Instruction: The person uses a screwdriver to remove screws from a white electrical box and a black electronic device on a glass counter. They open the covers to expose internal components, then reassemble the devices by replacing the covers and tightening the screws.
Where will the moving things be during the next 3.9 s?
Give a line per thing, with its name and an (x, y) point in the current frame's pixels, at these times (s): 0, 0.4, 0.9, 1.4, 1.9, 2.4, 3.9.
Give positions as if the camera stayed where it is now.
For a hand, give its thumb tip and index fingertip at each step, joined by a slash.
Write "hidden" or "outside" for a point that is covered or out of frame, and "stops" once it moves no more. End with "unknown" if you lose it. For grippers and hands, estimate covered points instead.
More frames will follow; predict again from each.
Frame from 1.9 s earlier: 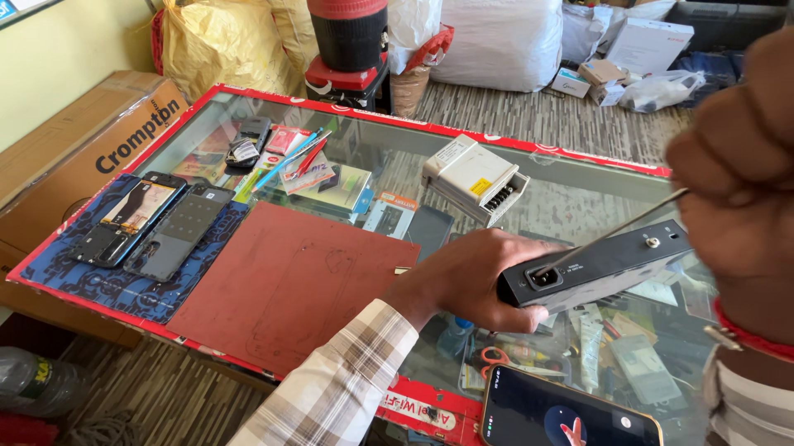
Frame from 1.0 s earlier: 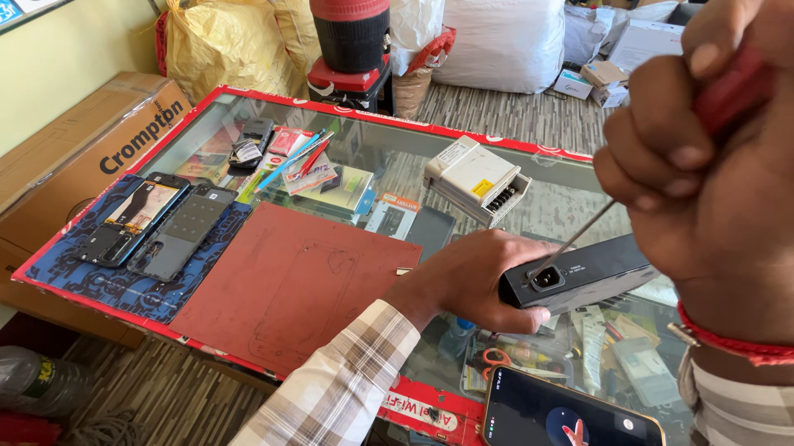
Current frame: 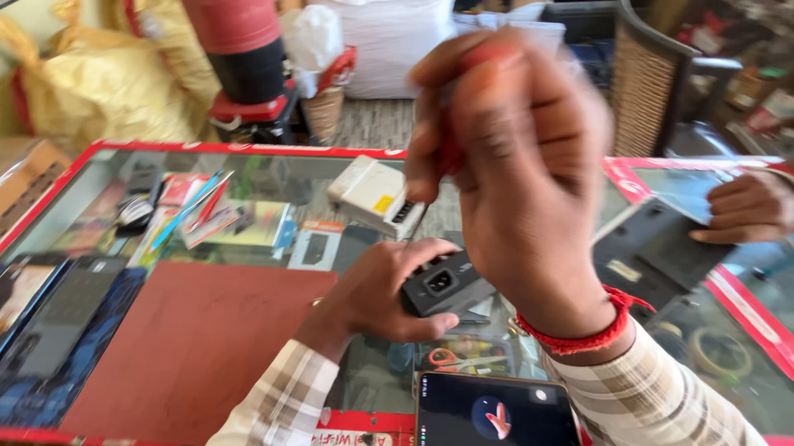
red-handled screwdriver: (452, 142) (672, 362) outside outside outside (733, 252) (679, 290)
flat black electronic device: (449, 285) (485, 267) (459, 261) (163, 283) (147, 299) (155, 299) (219, 283)
black and white set-top box: (655, 254) (655, 254) (655, 254) (655, 254) (655, 254) (655, 254) (667, 273)
left hand: (447, 323)/(457, 255) (446, 305)/(450, 252) (402, 259)/(406, 220) (79, 282)/(87, 242) (114, 302)/(135, 270) (128, 293)/(127, 283) (559, 353)/(557, 253)
right hand: (524, 66)/(468, 106) outside/(786, 276) outside outside outside (703, 275)/(714, 268) (658, 304)/(667, 293)

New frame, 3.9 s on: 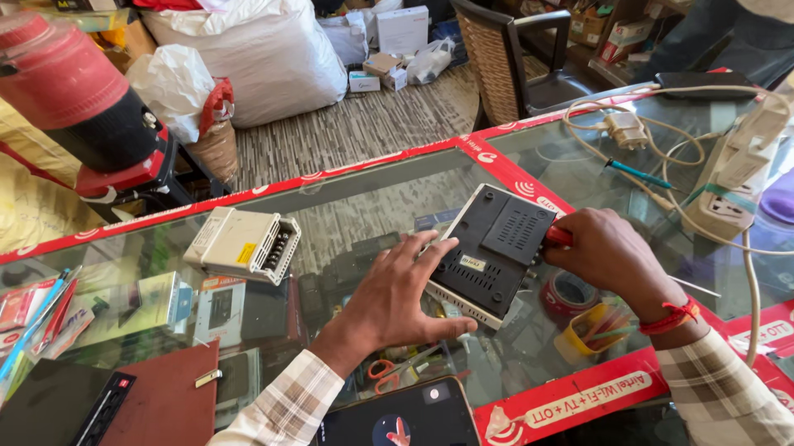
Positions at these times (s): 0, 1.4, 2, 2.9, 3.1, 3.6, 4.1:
red-handled screwdriver: (561, 237) (570, 206) (510, 197) (560, 180) (568, 201) (558, 204) (552, 156)
black and white set-top box: (491, 253) (450, 253) (448, 257) (449, 251) (450, 251) (455, 249) (440, 218)
left hand: (471, 334)/(449, 239) (435, 334)/(397, 230) (404, 322)/(411, 247) (439, 311)/(412, 242) (441, 316)/(421, 239) (452, 338)/(429, 245) (405, 277)/(413, 231)
right hand: (548, 255)/(553, 242) (541, 217)/(560, 217) (487, 228)/(515, 223) (538, 214)/(545, 209) (563, 247)/(565, 234) (554, 239)/(561, 232) (518, 174)/(521, 173)

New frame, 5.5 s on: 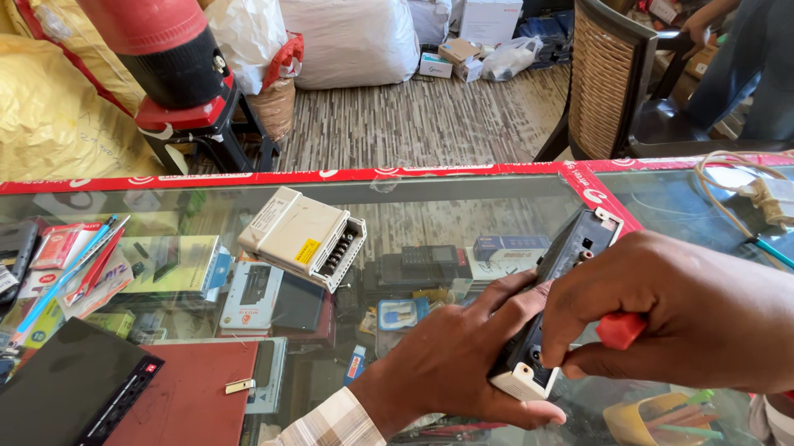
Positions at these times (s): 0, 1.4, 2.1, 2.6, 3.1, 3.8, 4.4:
red-handled screwdriver: (620, 330) (586, 336) (586, 345) (728, 347) (639, 306) (617, 299) (745, 173)
black and white set-top box: (558, 291) (566, 280) (565, 276) (566, 299) (563, 297) (557, 297) (540, 302)
left hand: (554, 428)/(537, 292) (559, 422)/(537, 299) (558, 421)/(540, 301) (558, 419)/(554, 282) (556, 418)/(545, 282) (553, 418)/(542, 283) (535, 395)/(536, 275)
right hand: (571, 375)/(552, 364) (553, 373)/(542, 365) (555, 378)/(551, 367) (681, 292)/(704, 276) outside (775, 142)/(778, 195) outside/(705, 220)

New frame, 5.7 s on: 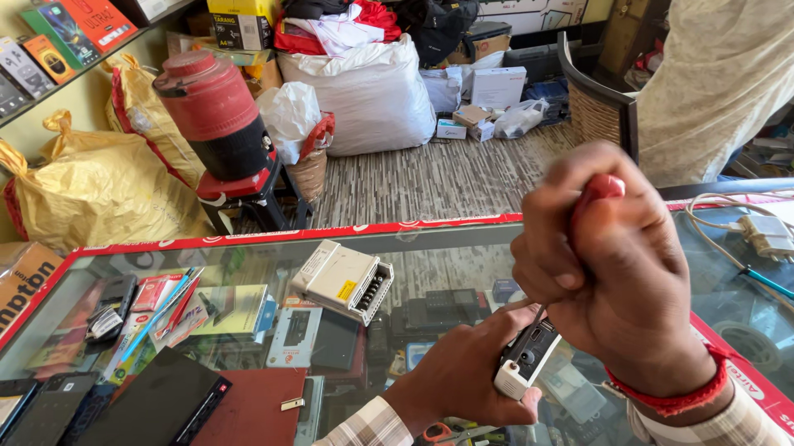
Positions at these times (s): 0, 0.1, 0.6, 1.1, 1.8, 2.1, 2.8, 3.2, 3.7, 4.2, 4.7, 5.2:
red-handled screwdriver: (593, 208) (588, 226) (575, 221) (594, 203) (566, 219) (588, 209) (558, 221) (580, 215) (570, 212) (556, 217) (553, 173) (644, 269)
black and white set-top box: (531, 347) (532, 347) (533, 347) (532, 347) (534, 348) (535, 348) (536, 345) (536, 348) (536, 346) (535, 354) (536, 356) (557, 321)
right hand: (614, 196)/(553, 208) (642, 193)/(545, 207) (606, 199)/(541, 194) (599, 200)/(556, 186) (612, 179)/(541, 193) (635, 183)/(560, 174) (594, 182)/(527, 177) (578, 230)/(565, 212) (609, 174)/(554, 193) (618, 169)/(520, 222) (537, 177)/(531, 190) (787, 137)/(687, 133)

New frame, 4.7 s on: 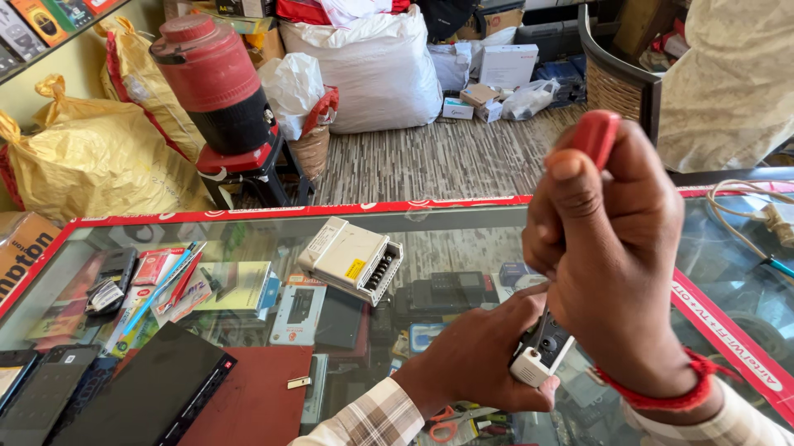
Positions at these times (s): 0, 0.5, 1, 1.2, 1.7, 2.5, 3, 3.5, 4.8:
red-handled screwdriver: (589, 149) (665, 255) (699, 303) (670, 316) (708, 218) (618, 298) (619, 293) (629, 310) outside
black and white set-top box: (546, 341) (571, 306) (557, 311) (557, 310) (557, 311) (551, 315) (554, 314) (559, 317) (569, 312)
left hand: (554, 391)/(548, 306) (549, 386)/(555, 294) (534, 385)/(541, 299) (537, 389)/(539, 301) (538, 389)/(539, 300) (541, 390)/(546, 301) (544, 391)/(549, 300) (554, 397)/(550, 303) (551, 393)/(549, 307)
right hand: (573, 151)/(561, 167) outside/(743, 106) (689, 327)/(707, 317) (666, 339)/(686, 333) (674, 237)/(669, 217) (588, 323)/(583, 310) (590, 320)/(583, 302) (601, 334)/(588, 317) outside/(754, 181)

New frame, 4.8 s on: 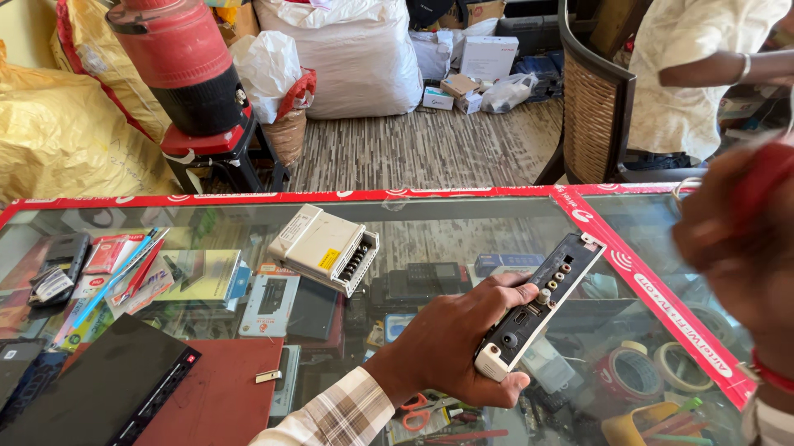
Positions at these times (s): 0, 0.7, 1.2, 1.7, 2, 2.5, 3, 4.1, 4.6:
red-handled screwdriver: (754, 188) (736, 106) (727, 107) (720, 107) (713, 113) (707, 116) (718, 128) (721, 177) (668, 145)
right hand: (776, 180)/(718, 178) outside/(725, 148) outside/(715, 150) (785, 55)/(708, 140) (777, 59)/(697, 144) (782, 77)/(675, 131) (787, 103)/(690, 132) (752, 121)/(675, 200) (675, 79)/(602, 135)

